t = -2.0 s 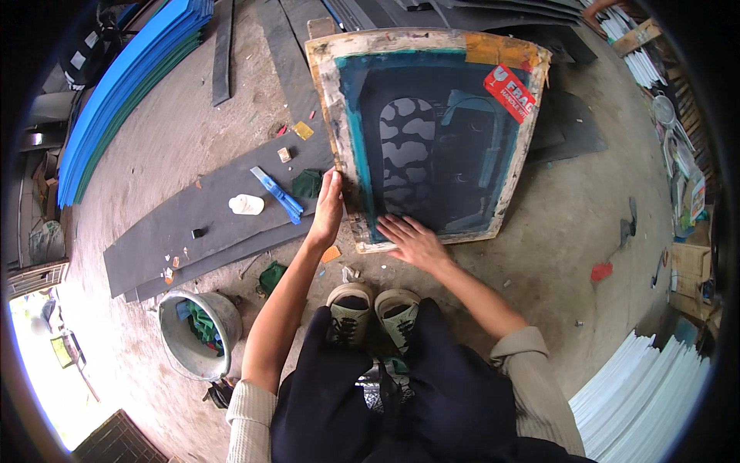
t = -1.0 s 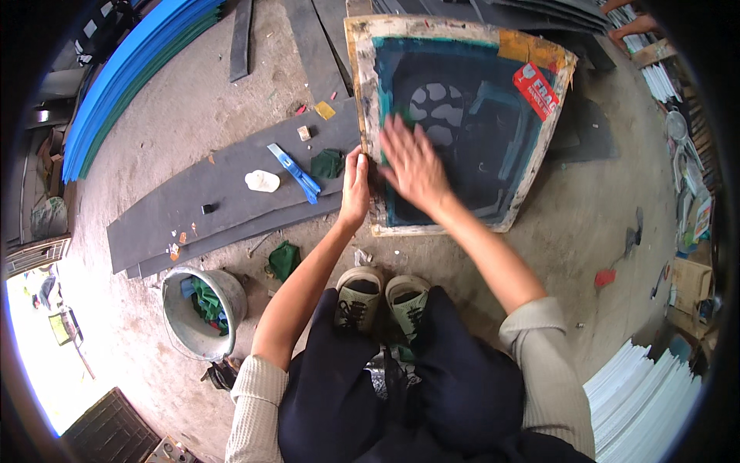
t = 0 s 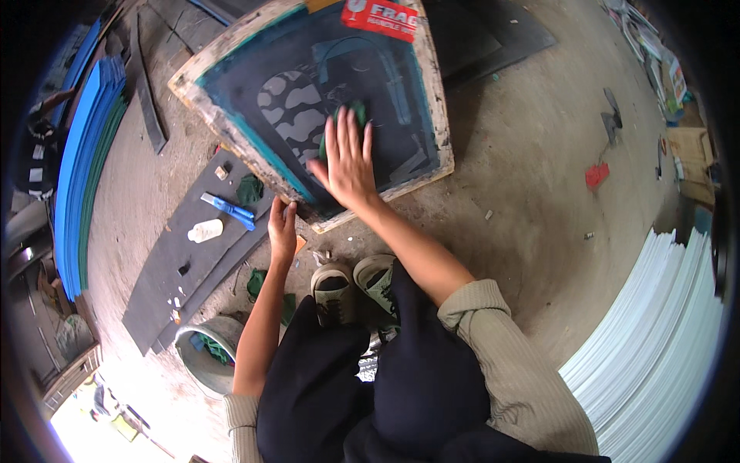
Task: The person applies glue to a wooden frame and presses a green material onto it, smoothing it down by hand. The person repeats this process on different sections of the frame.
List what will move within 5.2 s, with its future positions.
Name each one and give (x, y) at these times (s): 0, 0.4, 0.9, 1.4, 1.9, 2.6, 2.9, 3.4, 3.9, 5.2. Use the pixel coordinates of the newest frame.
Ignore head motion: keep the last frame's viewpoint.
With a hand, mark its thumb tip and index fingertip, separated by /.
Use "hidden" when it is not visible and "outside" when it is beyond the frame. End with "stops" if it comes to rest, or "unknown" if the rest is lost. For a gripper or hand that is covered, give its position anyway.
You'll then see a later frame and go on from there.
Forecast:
small dark green rag: (346, 125) (414, 50) (419, 82) (377, 168) (370, 190) (270, 183) (216, 183) (257, 199) (242, 203) (251, 210)
small white plastic bottle: (206, 230) (206, 230) (206, 230) (206, 230) (206, 230) (206, 230) (206, 230) (206, 230) (210, 232) (202, 247)
left hand: (292, 204)/(290, 196) (292, 202)/(292, 200) (290, 203)/(291, 197) (294, 203)/(294, 194) (304, 199)/(292, 186) (305, 197)/(292, 182) (240, 248)/(236, 241) (233, 234)/(207, 238) (224, 228)/(209, 221) (235, 237)/(216, 225)
right hand: (314, 160)/(340, 117) (327, 82)/(393, 46) (340, 118)/(398, 77) (380, 201)/(363, 168) (400, 205)/(362, 193) (359, 135)/(349, 136) (214, 177)/(209, 173) (261, 195)/(254, 179) (243, 207)/(244, 193) (253, 198)/(248, 195)

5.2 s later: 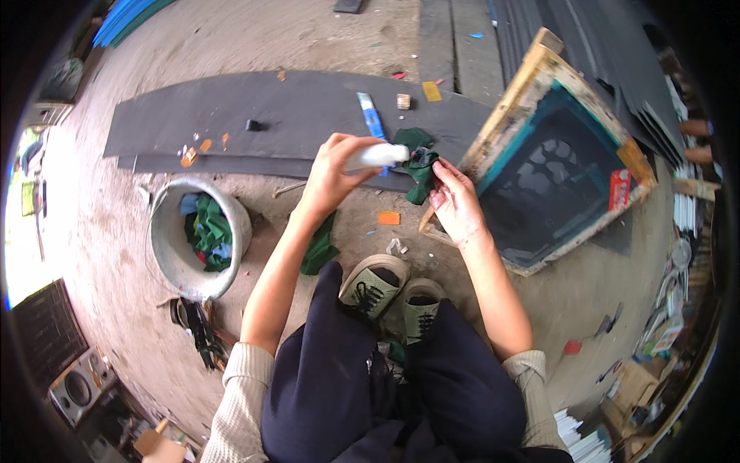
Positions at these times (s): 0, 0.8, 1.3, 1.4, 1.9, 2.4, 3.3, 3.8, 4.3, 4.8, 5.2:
small dark green rag: (420, 169) (525, 213) (539, 214) (538, 211) (537, 197) (542, 206) hidden hidden hidden hidden hidden
small white plastic bottle: (377, 156) (364, 138) stops
left hand: (373, 170)/(372, 141) (315, 133)/(287, 108) (432, 89)/(421, 73) (444, 90)/(431, 82) (458, 97)/(455, 116) (462, 95)/(456, 115) (464, 97)/(457, 118) (469, 100)/(463, 118) (472, 101)/(465, 122) (456, 90)/(453, 94) (453, 88)/(450, 100)
right hand: (439, 166)/(428, 155) (509, 222)/(530, 205) (503, 225)/(542, 208) (519, 205)/(560, 193) (533, 219)/(554, 183) (531, 229)/(556, 192) (498, 240)/(528, 208) (514, 240)/(526, 202) (509, 249)/(514, 220) (482, 249)/(510, 228) (490, 204)/(530, 189)

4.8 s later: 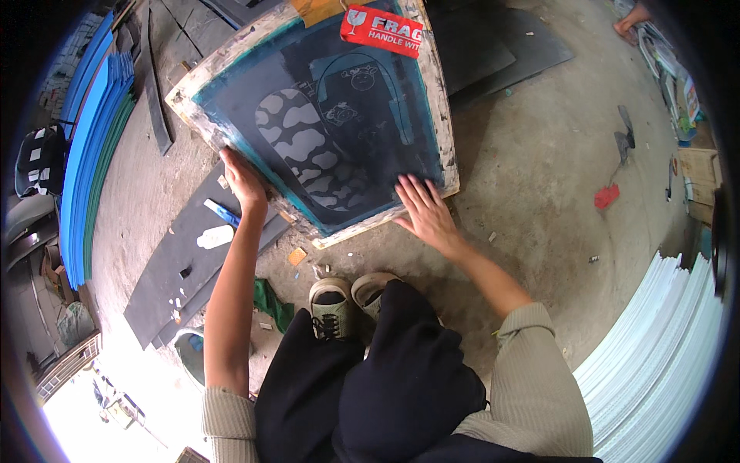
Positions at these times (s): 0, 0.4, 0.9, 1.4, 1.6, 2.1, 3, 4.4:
left hand: (217, 152)/(235, 142) (215, 154)/(237, 149) (224, 164)/(247, 155) (251, 171)/(269, 183) (253, 168)/(272, 181) (260, 167)/(277, 171) (260, 168)/(277, 172) (270, 167)/(282, 161)
right hand: (385, 214)/(391, 173) (336, 182)/(354, 132) (354, 163)/(392, 124) (359, 170)/(381, 130) (403, 198)/(392, 164) (399, 183)/(386, 152) (391, 221)/(379, 188) (396, 226)/(366, 201)

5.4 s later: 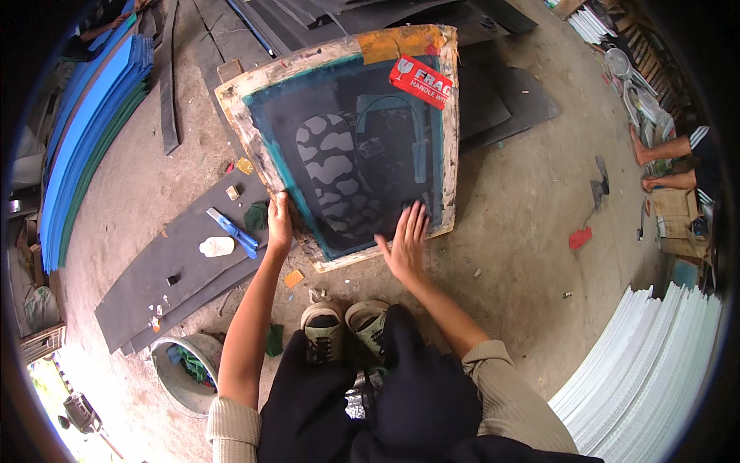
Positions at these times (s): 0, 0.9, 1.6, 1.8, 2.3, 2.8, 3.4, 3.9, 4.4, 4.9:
small dark green rag: hidden (224, 153) (205, 273) stops
blue utility knife: (234, 231) (234, 231) (234, 231) (234, 231) (234, 231) (234, 231) (234, 231) (251, 207) (108, 269) (68, 315)
larger green cloth scrap: hidden hidden hidden hidden (194, 347) (161, 373) (175, 308) (198, 281) (152, 343) (151, 391)
left hand: (279, 190)/(289, 198) (189, 246)/(175, 220) (206, 278)/(194, 276) (190, 319)/(184, 313) (199, 391)/(197, 388) (172, 374)/(154, 366) (155, 299)/(164, 304) (196, 291)/(196, 284) (125, 335)/(123, 321) (122, 386)/(111, 374)
right hand: (375, 237)/(407, 207) (228, 154)/(220, 133) (195, 258)/(193, 254) (169, 276)/(166, 272) (203, 349)/(201, 341) (152, 363)/(151, 356) (202, 227)/(210, 229) (251, 222)/(254, 202) (130, 317)/(120, 288) (89, 344)/(75, 313)

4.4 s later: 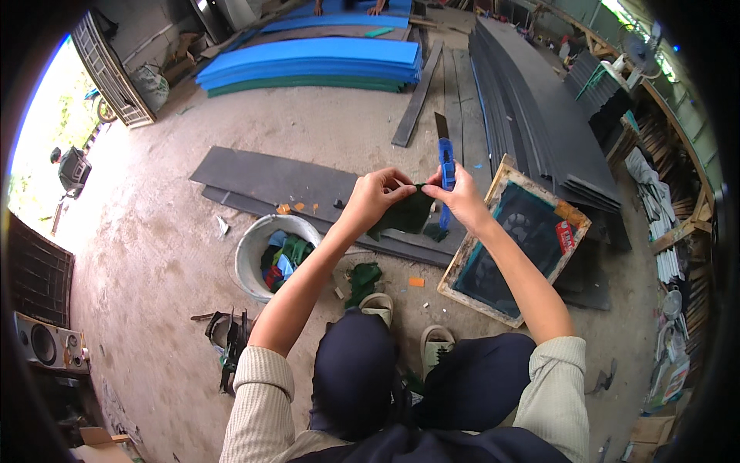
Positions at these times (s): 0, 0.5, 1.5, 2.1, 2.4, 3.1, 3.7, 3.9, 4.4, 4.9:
blue utility knife: (446, 166) (478, 162) (402, 204) (410, 214) (419, 220) (430, 229) stops
larger green cloth scrap: (407, 211) (419, 221) (386, 203) (389, 210) (360, 187) (311, 221) (359, 229) (434, 231) (560, 252) (508, 258)
left hand: (412, 189)/(406, 184) (419, 198)/(428, 188) (379, 193)/(398, 180) (377, 195)/(398, 184) (358, 160)/(375, 142) (299, 221)/(307, 205) (352, 223)/(355, 215) (409, 214)/(414, 205) (476, 228)/(468, 206) (469, 220)/(467, 200)
right hand: (424, 190)/(435, 176) (458, 172)/(471, 161) (423, 220)/(422, 209) (422, 233)/(424, 226) (468, 258)/(473, 252) (428, 232)/(440, 233) (356, 235)/(353, 210) (434, 226)/(433, 219) (568, 247)/(572, 244) (494, 267)/(515, 246)

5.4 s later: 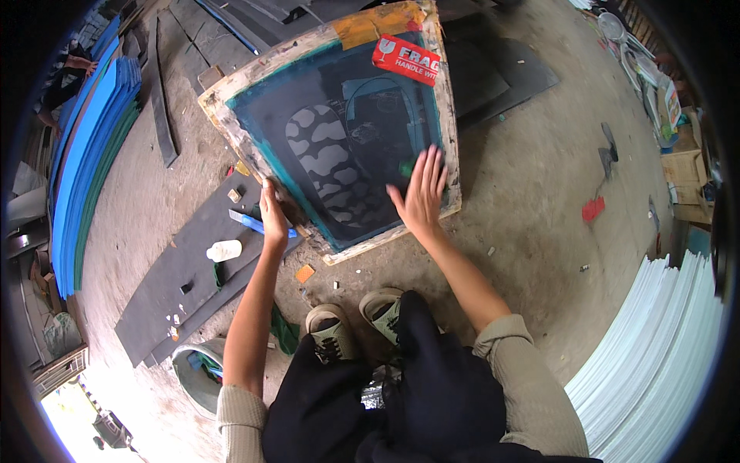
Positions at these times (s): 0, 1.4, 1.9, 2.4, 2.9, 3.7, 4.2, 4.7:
larger green cloth scrap: (412, 169) (425, 185) (416, 183) (406, 180) (374, 168) hidden hidden hidden
left hand: (260, 182)/(276, 178) (263, 179)/(281, 181) (259, 181)/(266, 173) (263, 182)/(277, 173) (264, 182)/(276, 174) (277, 182)/(286, 169) (297, 197)/(297, 186) (282, 217)/(285, 198)
right hand: (387, 187)/(423, 153) (393, 190)/(434, 171) (390, 174)/(436, 150) (360, 218)/(359, 177) (362, 191)/(375, 150) (365, 216)/(330, 196) (380, 243)/(346, 235) (378, 248)/(354, 245)

